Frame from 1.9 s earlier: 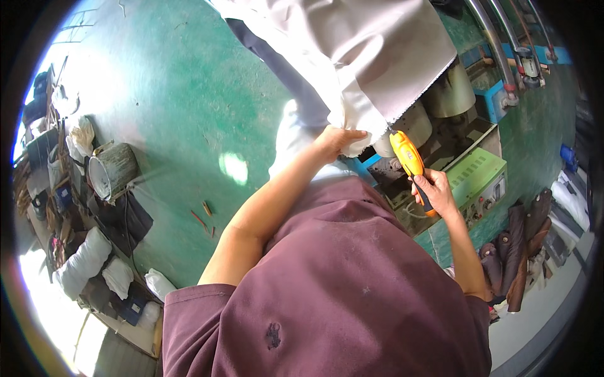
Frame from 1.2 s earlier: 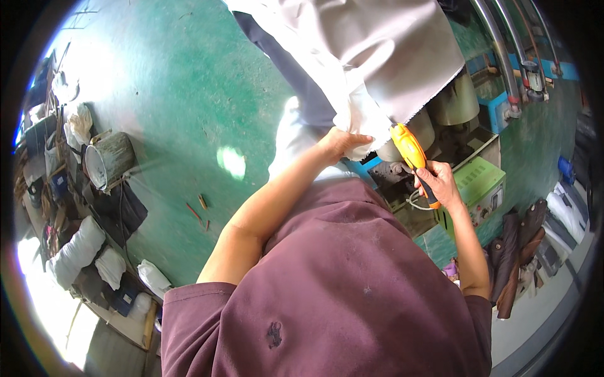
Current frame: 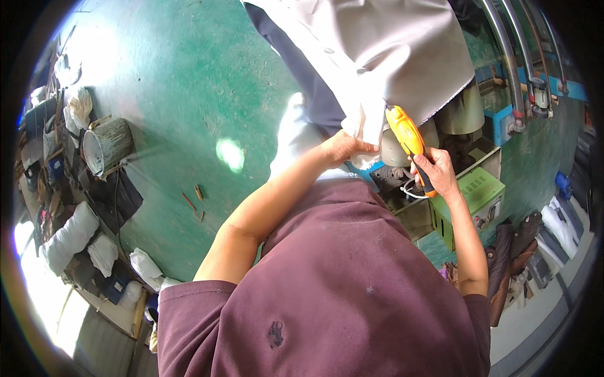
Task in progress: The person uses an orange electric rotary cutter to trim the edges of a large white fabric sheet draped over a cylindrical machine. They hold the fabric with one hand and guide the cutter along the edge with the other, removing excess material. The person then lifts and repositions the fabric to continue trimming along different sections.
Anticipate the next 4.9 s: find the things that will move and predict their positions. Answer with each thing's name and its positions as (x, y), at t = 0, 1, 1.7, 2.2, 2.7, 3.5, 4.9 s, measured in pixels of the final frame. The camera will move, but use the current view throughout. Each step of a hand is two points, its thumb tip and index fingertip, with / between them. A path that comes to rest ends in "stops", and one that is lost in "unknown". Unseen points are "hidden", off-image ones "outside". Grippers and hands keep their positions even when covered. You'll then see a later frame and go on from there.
orange electric cutter: (409, 141) (405, 124) (401, 119) (398, 127) (399, 123) (403, 121) (396, 123)
left hand: (380, 152)/(376, 124) (373, 160)/(373, 142) (355, 160)/(355, 141) (361, 75)/(367, 81) (359, 93)/(354, 89) (367, 82)/(370, 84) (362, 84)/(363, 81)
right hand: (416, 155)/(412, 161) (412, 134)/(408, 145) (408, 130)/(404, 139) (402, 141)/(402, 149) (405, 133)/(401, 144) (410, 134)/(405, 145) (404, 136)/(399, 145)

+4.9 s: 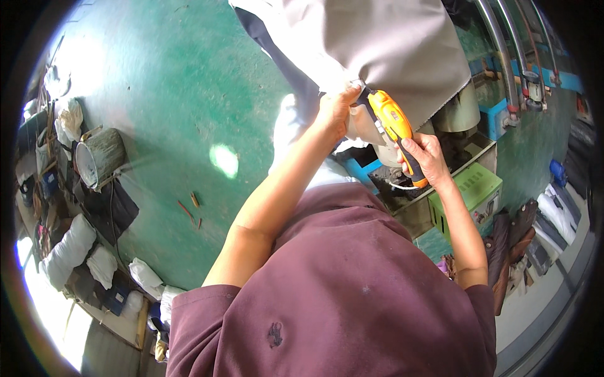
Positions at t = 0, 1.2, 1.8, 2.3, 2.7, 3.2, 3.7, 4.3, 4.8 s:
orange electric cutter: (395, 126) (385, 110) (374, 97) (362, 86) (351, 77) (332, 64) (313, 50) (287, 38) (272, 27)
large white fabric sheet: (377, 52) (368, 48) (364, 48) (355, 40) (350, 37) (339, 32) (323, 22) (308, 16) (296, 6)
left hand: (359, 87)/(359, 84) (351, 97)/(354, 95) (345, 108)/(345, 101) (336, 113)/(334, 104) (331, 119)/(330, 115) (316, 125)/(317, 128) (293, 136)/(293, 133) (274, 155)/(274, 145) (261, 163)/(264, 144)
right hand: (404, 139)/(398, 147) (394, 127)/(394, 133) (381, 112)/(383, 120) (370, 101)/(373, 108) (358, 90)/(363, 100) (338, 75)/(347, 86) (317, 60)/(328, 72) (288, 44)/(303, 58) (273, 31)/(286, 46)

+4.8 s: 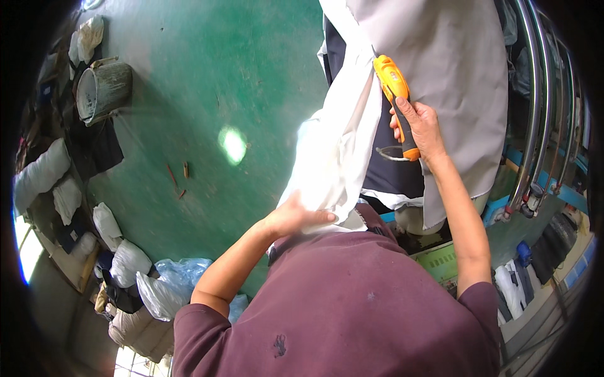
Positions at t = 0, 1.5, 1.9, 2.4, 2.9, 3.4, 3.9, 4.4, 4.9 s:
orange electric cutter: (394, 90) (385, 146) (422, 105) (448, 43) (438, 38) (439, 34) (408, 98) (422, 129) (425, 127)
large white fabric sheet: (425, 85) (427, 73) (411, 71) (404, 54) (406, 38) (403, 43) (420, 62) (437, 53) (452, 49)
left hand: (331, 215)/(331, 192) (329, 29)/(329, 36) (325, 53)/(321, 60) (328, 53)/(327, 66) (301, 32)/(307, 48) (298, 30)/(306, 42) (328, 62)/(324, 64) (351, 38)/(349, 44) (375, 13)/(371, 17)
right hand: (398, 99)/(394, 113) (375, 189)/(373, 171) (406, 124)/(409, 122) (428, 47)/(438, 54) (420, 44)/(429, 49) (424, 43)/(425, 47) (408, 123)/(402, 123) (440, 153)/(421, 161) (449, 155)/(419, 160)

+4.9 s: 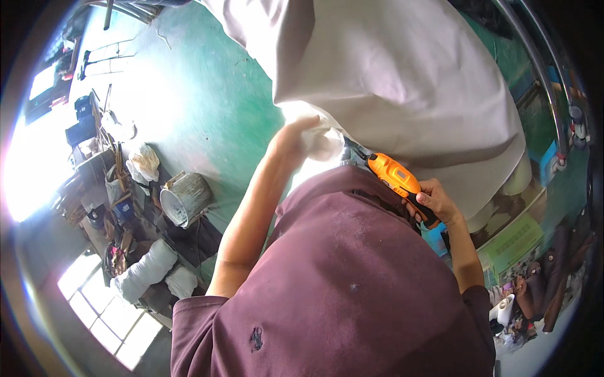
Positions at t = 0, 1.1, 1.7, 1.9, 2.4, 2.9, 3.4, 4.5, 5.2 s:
orange electric cutter: (396, 179) (389, 171) (388, 169) (387, 165) (385, 161) (379, 157) (376, 156) (365, 152) (364, 148)
large white fabric sheet: (392, 85) (394, 89) (387, 89) (385, 89) (381, 88) (378, 86) (373, 86) (373, 86) (384, 90)
left hand: (316, 119)/(319, 116) (311, 112)/(316, 112) (314, 116)/(317, 116) (314, 118)/(316, 116) (313, 124)/(316, 122) (317, 131)/(325, 133) (322, 140)/(327, 141) (337, 167)/(337, 152) (348, 167)/(347, 155)
right hand: (417, 196)/(407, 201) (397, 201)/(403, 197) (400, 199)/(404, 192) (400, 194)/(404, 189) (401, 187)/(401, 186) (396, 179)/(397, 182) (390, 175)/(393, 181) (376, 170)/(384, 173) (375, 166)/(386, 168)

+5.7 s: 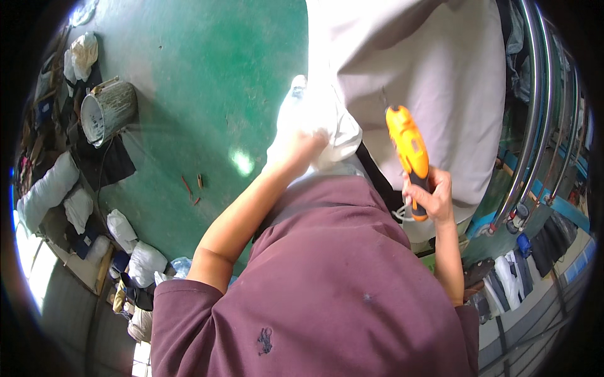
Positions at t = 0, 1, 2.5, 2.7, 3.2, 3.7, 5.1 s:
orange electric cutter: (410, 151) (443, 54) (477, 67) (474, 53) (456, 10) (458, 12) (450, 6)
large white fabric sheet: (415, 85) (392, 81) (392, 64) (393, 63) (380, 68) (372, 59) (372, 51)
left hand: (317, 130)/(319, 125) (298, 109)/(307, 115) (294, 107)/(300, 105) (294, 103)/(300, 98) (279, 83)/(285, 85) (273, 79)/(280, 81) (273, 102)/(273, 104)
right hand: (406, 187)/(406, 178) (425, 67)/(435, 72) (459, 76)/(466, 83) (456, 63)/(467, 67) (437, 18)/(454, 31) (441, 19)/(460, 31) (438, 22)/(461, 20)

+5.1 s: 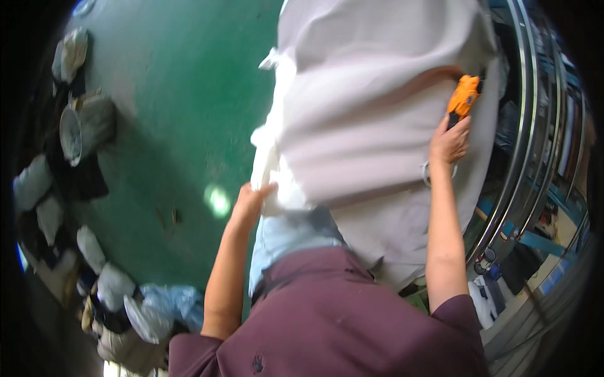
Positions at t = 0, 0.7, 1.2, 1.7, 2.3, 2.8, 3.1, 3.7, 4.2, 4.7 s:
orange electric cutter: (463, 100) (452, 100) (449, 96) (480, 128) (473, 122) (444, 199) (462, 228) (467, 240) (473, 170) (402, 182)
large white fabric sheet: (377, 137) (416, 74) (419, 77) (444, 109) (411, 111) (432, 125) (413, 132) (437, 138) (404, 140) (415, 142)
left hand: (274, 182)/(270, 178) outside outside (547, 50)/(552, 45) (444, 54)/(440, 30) (479, 123)/(487, 109) (476, 123)/(477, 118) (454, 84)/(480, 83) (317, 83)/(335, 94) (327, 155)/(324, 140)
right hand: (447, 115)/(469, 116) (435, 121)/(458, 118) (434, 118)/(457, 115) (462, 129)/(473, 135) (457, 122)/(464, 130) (430, 211)/(442, 209) (449, 231)/(449, 227) (452, 244)/(455, 232) (445, 193)/(453, 170) (392, 201)/(390, 194)

